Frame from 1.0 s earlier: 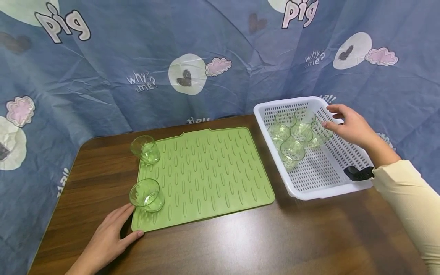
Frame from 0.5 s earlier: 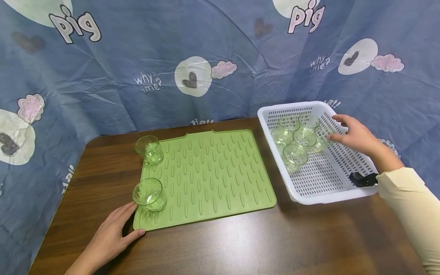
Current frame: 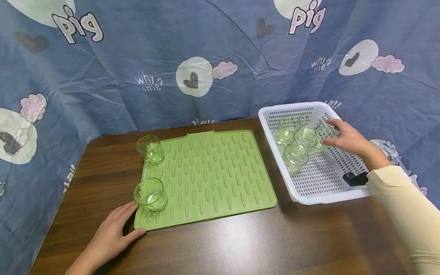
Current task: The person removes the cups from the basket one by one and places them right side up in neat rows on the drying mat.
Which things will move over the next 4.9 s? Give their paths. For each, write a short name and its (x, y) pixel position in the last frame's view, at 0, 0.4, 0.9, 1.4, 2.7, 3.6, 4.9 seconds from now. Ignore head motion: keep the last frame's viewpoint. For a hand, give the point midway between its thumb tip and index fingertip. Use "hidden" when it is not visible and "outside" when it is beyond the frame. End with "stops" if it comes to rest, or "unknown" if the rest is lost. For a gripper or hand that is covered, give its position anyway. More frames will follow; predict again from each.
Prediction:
green glass cup: (323, 138) (323, 138) (322, 139) (321, 139) (328, 129) (314, 115) (228, 124)
right hand: (316, 131) (313, 134) (315, 133) (314, 136) (323, 119) (305, 109) (217, 122)

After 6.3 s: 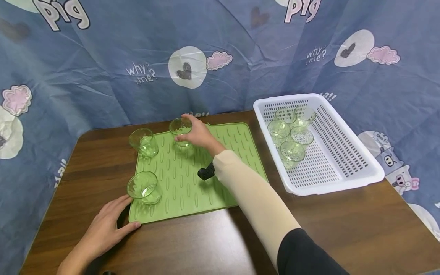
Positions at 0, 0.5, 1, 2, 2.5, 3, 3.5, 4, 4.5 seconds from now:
green glass cup: (181, 132) (175, 135) stops
right hand: (173, 126) (166, 129) (166, 132) (166, 132) (168, 128) (174, 116) (178, 113) (214, 115) (280, 127)

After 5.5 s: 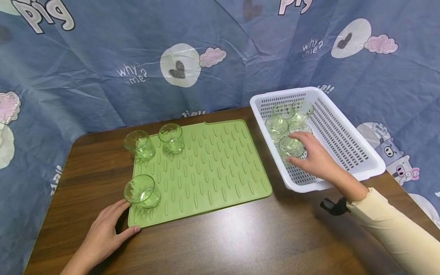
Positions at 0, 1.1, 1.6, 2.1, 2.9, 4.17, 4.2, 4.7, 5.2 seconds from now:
green glass cup: (291, 150) (292, 154) (292, 154) (291, 153) (292, 153) (293, 150) (293, 150) (296, 146) (299, 135)
right hand: (281, 147) (284, 149) (283, 149) (280, 151) (281, 151) (284, 147) (284, 146) (286, 143) (288, 132)

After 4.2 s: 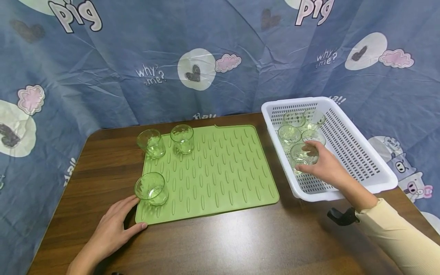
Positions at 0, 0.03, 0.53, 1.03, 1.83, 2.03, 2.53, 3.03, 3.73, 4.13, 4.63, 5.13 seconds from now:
green glass cup: (303, 157) (303, 157) (306, 154) (310, 143) (305, 120) (298, 120) (254, 121) (217, 143) (192, 173) (186, 184) stops
right hand: (294, 154) (294, 153) (296, 150) (299, 139) (295, 115) (287, 115) (245, 118) (207, 141) (182, 170) (176, 180) stops

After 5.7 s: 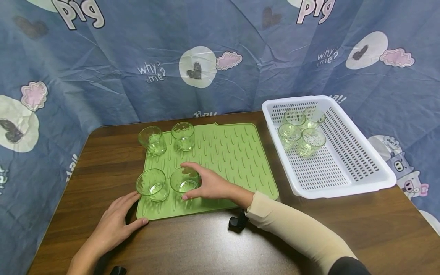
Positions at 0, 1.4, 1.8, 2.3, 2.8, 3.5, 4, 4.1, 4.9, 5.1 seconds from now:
right hand: (175, 180) (222, 167) (266, 128) (305, 98) (315, 96) (312, 107) (306, 113) stops

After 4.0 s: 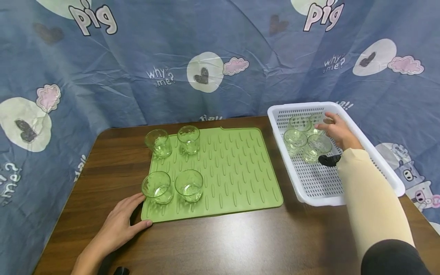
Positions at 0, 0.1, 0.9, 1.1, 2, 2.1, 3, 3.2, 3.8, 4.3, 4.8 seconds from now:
green glass cup: (318, 126) (318, 126) (318, 125) (319, 124) (334, 113) (334, 113) (299, 100) (286, 104) (247, 119) (227, 121) (221, 126)
right hand: (313, 118) (312, 118) (309, 119) (310, 118) (324, 104) (324, 103) (287, 93) (274, 97) (237, 114) (216, 116) (212, 119)

